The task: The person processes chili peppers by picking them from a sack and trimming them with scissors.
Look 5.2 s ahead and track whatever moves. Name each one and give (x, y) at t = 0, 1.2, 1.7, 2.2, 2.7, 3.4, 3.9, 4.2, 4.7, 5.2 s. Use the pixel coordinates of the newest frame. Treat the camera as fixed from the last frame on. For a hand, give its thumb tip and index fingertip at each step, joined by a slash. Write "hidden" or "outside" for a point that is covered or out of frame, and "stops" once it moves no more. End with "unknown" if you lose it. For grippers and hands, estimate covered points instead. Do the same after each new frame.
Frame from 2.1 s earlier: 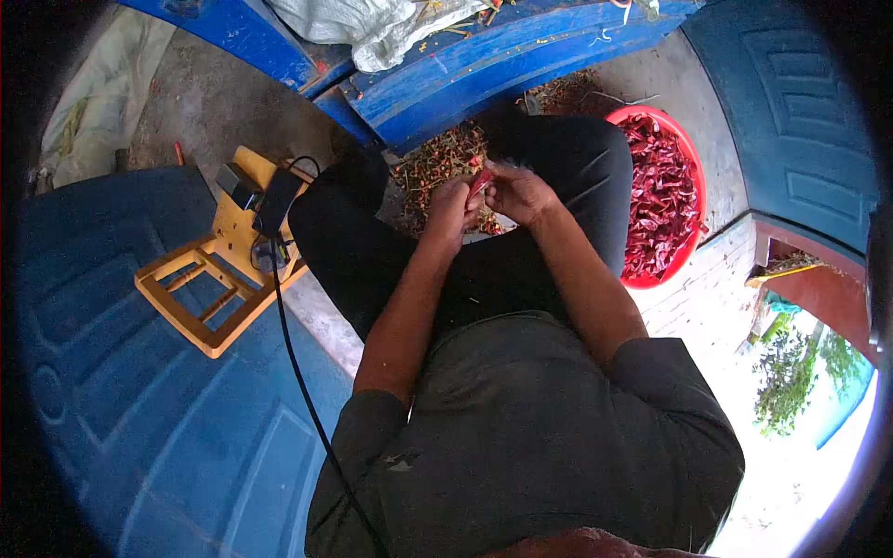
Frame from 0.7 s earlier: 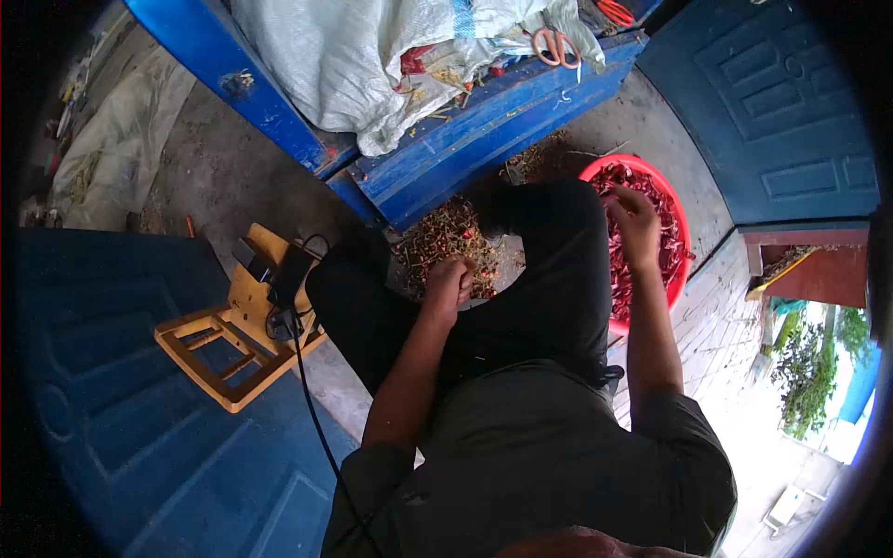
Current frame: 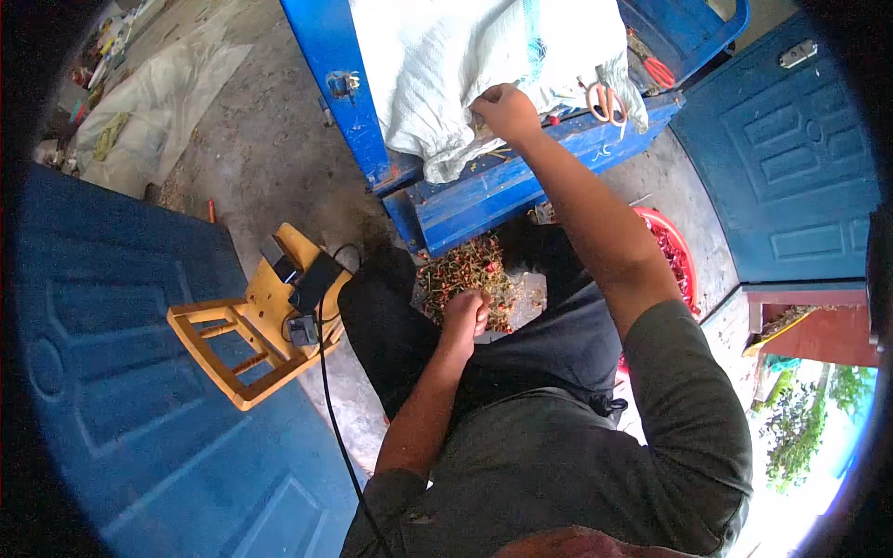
dried red chili pepper: hidden (521, 106) (500, 345) (479, 347) (490, 304) (489, 300) (493, 300) (490, 302) (499, 288) (483, 286)
right hand: (474, 108)/(481, 104) (517, 129)/(531, 110) (525, 339)/(511, 329) (498, 340)/(485, 327) (492, 311)/(500, 301) (506, 281)/(495, 284) (502, 274)/(499, 282) (497, 276)/(503, 280) (510, 262)/(509, 277) (506, 286)/(508, 267)

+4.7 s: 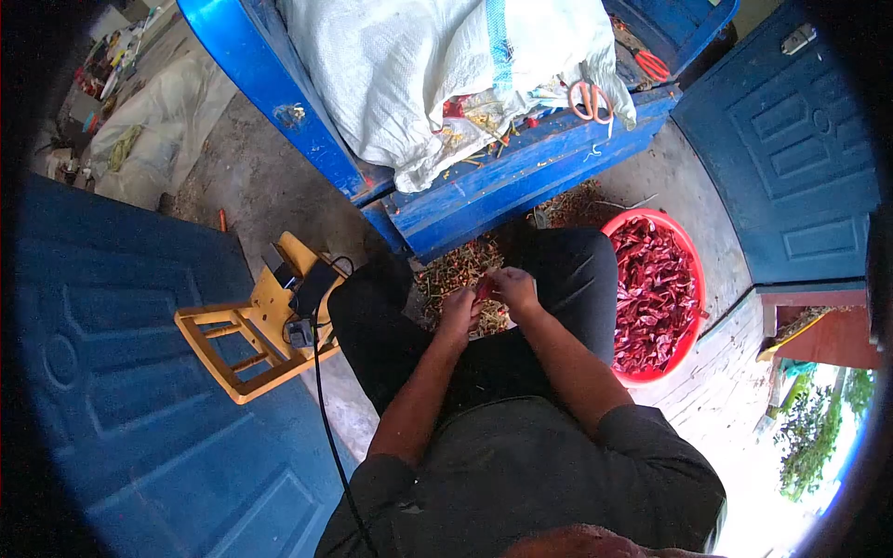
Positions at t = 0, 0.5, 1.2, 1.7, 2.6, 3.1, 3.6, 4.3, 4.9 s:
dried red chili pepper: (481, 293) (462, 291) (663, 263) hidden hidden hidden hidden hidden hidden
dried red chili pepper: (453, 107) (453, 107) (453, 107) (453, 107) (486, 118) (502, 113) (471, 328) (459, 336) (461, 318)
left hand: (471, 290)/(477, 297) (449, 288)/(459, 295) (474, 300)/(483, 306) (459, 302)/(466, 309) (469, 302)/(477, 308) (462, 303)/(471, 308) (464, 298)/(472, 308) (457, 303)/(469, 308) (457, 303)/(463, 307)
right hand: (493, 268)/(492, 283) (489, 291)/(493, 272) (660, 263)/(672, 256) (459, 130)/(463, 111) (496, 114)/(516, 117) (505, 105)/(518, 100) (480, 321)/(473, 311) (469, 334)/(468, 322) (473, 296)/(471, 296)

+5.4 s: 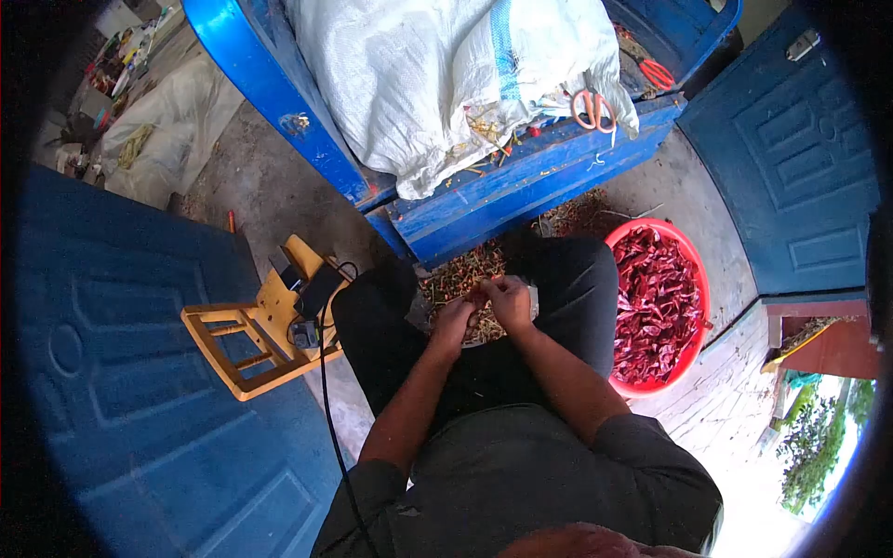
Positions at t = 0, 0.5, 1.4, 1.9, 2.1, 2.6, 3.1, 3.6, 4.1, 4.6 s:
dried red chili pepper: hidden hidden hidden hidden hidden (489, 117) (494, 129) (500, 284) (466, 337) (458, 335)
left hand: (474, 302)/(478, 308) (462, 307)/(460, 312) (486, 309)/(490, 311) (467, 305)/(471, 307) (468, 304)/(472, 307) (473, 308)/(475, 310) (474, 308)/(474, 312) (474, 309)/(477, 310) (466, 308)/(474, 312) (457, 307)/(462, 311)
right hand: (485, 281)/(490, 287) (500, 283)/(503, 273) (667, 278)/(676, 267) (466, 101)/(471, 96) (465, 104)/(471, 98) (488, 119)/(498, 115) (490, 137)/(494, 121) (513, 273)/(509, 275) (472, 344)/(469, 329) (465, 331)/(463, 319)

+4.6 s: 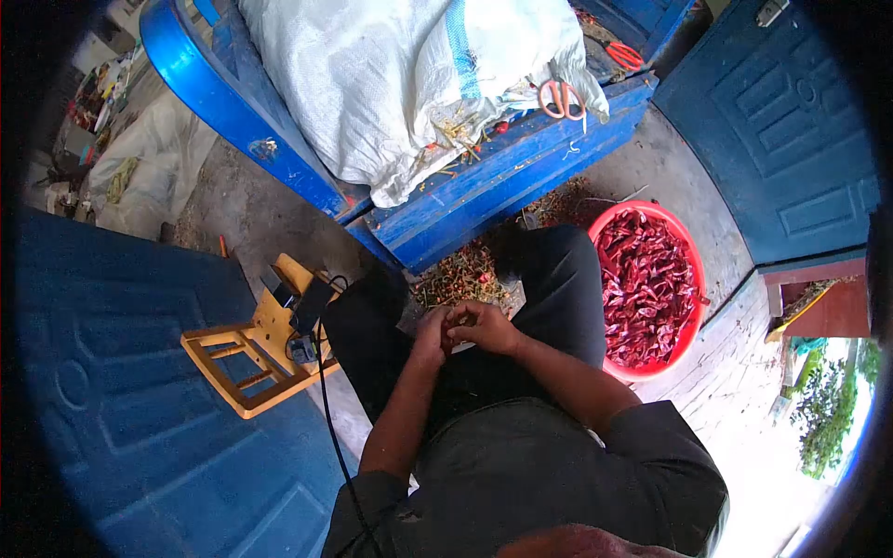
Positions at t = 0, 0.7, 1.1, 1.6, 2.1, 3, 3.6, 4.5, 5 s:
dried red chili pepper: (448, 335) (457, 324) (458, 324) (457, 304) (465, 303) (460, 292) (449, 297) (640, 257) hidden
right hand: (454, 330)/(451, 319) (462, 315)/(472, 302) (460, 307)/(461, 308) (461, 289)/(465, 291) (472, 279)/(470, 291) (498, 265)/(499, 276) (468, 286)/(468, 271) (653, 261)/(652, 252) (454, 168)/(464, 150)

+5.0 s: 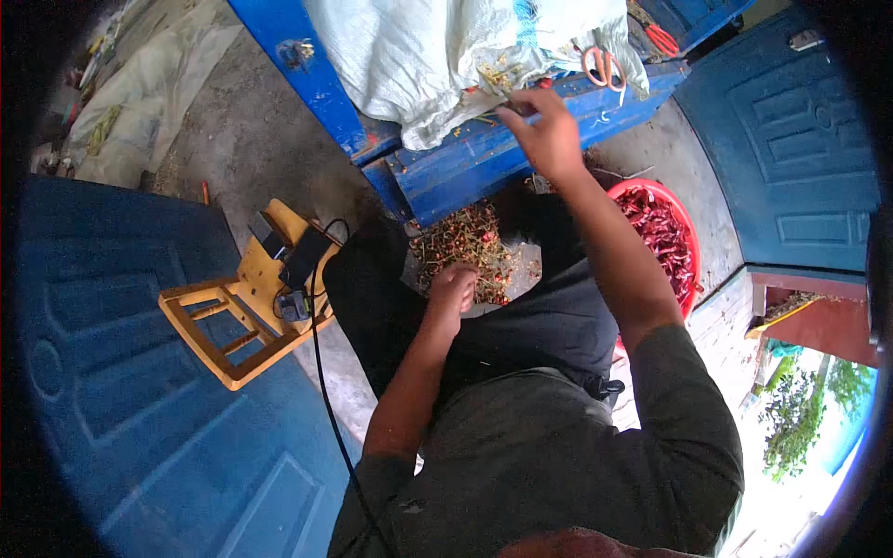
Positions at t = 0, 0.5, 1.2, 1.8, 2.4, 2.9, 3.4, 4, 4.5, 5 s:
dried red chili pepper: hidden (500, 86) (474, 317) (471, 298) (469, 278) (468, 279) (472, 283) (478, 276) (481, 264) (476, 266)
right hand: (505, 116)/(516, 98) (501, 97)/(511, 84) (491, 322)/(478, 313) (484, 304)/(476, 292) (472, 276)/(483, 264) (472, 281)/(478, 269) (479, 278)/(471, 266) (484, 259)/(482, 259) (495, 241)/(500, 245) (489, 261)/(481, 247)

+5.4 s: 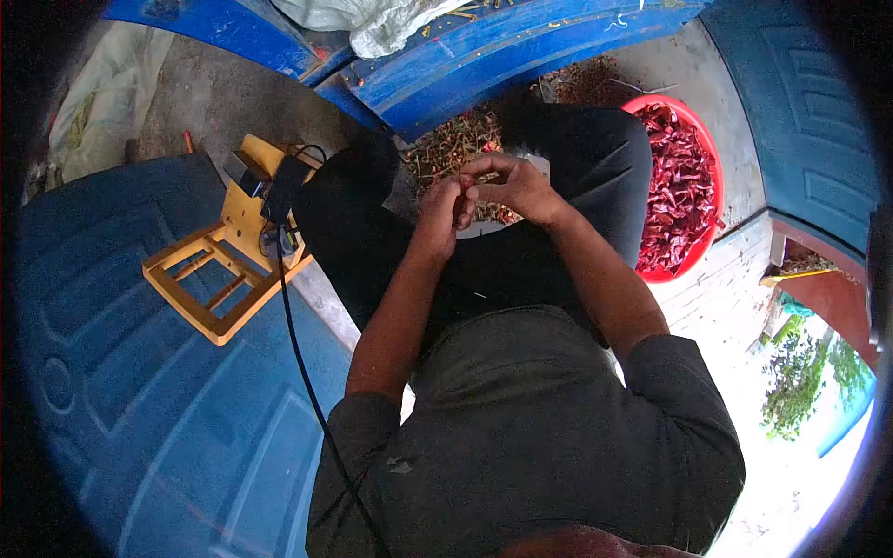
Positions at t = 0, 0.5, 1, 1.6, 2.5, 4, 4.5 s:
dried red chili pepper: (465, 190) (470, 187) (474, 203) (482, 196) (481, 201) (469, 186) (468, 195)
left hand: (458, 185)/(468, 191) (461, 184)/(473, 187) (470, 197)/(477, 210) (474, 193)/(484, 204) (475, 195)/(485, 208) (461, 181)/(471, 189) (461, 190)/(474, 198)
right hand: (473, 193)/(464, 177) (476, 188)/(474, 174) (482, 206)/(482, 193) (492, 211)/(494, 197) (491, 207)/(490, 197) (496, 195)/(494, 178) (479, 200)/(475, 183)

